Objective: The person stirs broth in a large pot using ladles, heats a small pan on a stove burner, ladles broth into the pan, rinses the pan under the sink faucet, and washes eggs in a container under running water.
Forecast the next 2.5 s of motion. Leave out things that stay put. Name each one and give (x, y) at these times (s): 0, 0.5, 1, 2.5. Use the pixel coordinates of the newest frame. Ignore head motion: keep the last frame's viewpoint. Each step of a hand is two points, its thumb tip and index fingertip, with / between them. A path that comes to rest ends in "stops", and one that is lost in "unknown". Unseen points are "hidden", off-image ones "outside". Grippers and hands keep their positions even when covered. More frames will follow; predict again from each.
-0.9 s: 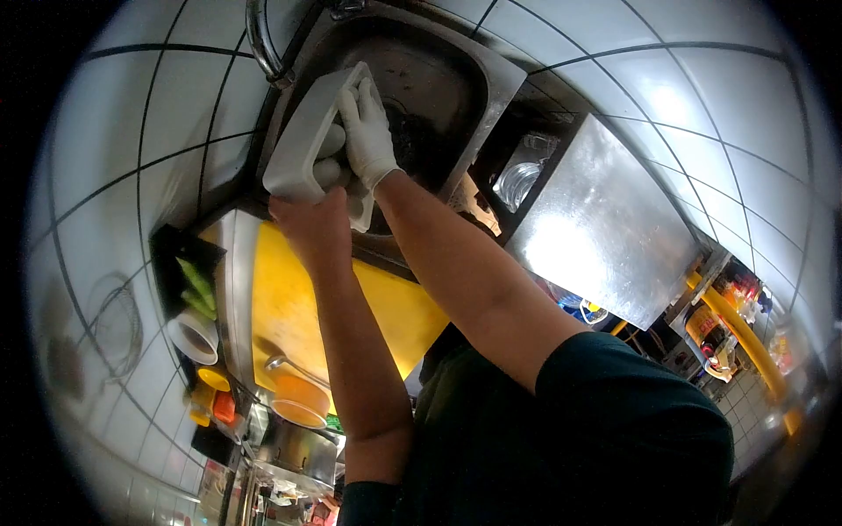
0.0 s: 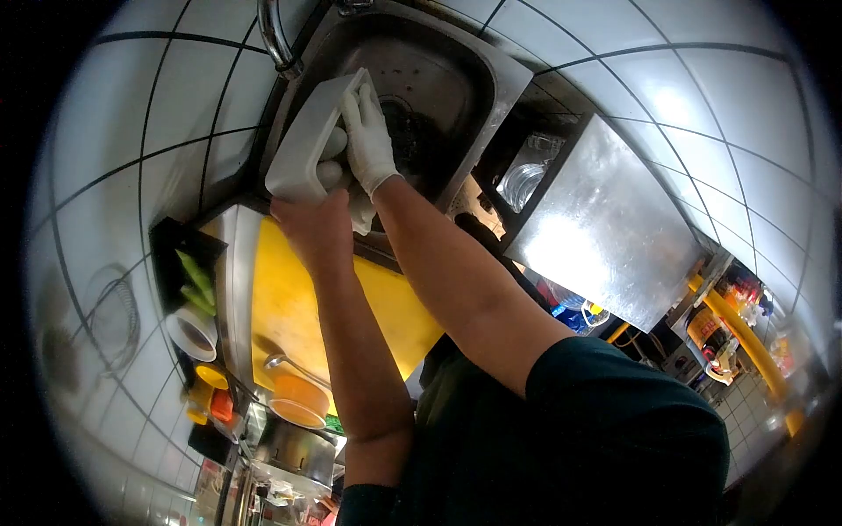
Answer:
white plastic container of eggs: (322, 147) (324, 134) (327, 137) (432, 483)
left hand: (337, 190)/(287, 192) (345, 187)/(286, 181) (351, 188)/(290, 181) (462, 494)/(450, 481)
right hand: (345, 99)/(366, 88) (358, 88)/(374, 72) (370, 83)/(376, 74) (412, 513)/(394, 522)

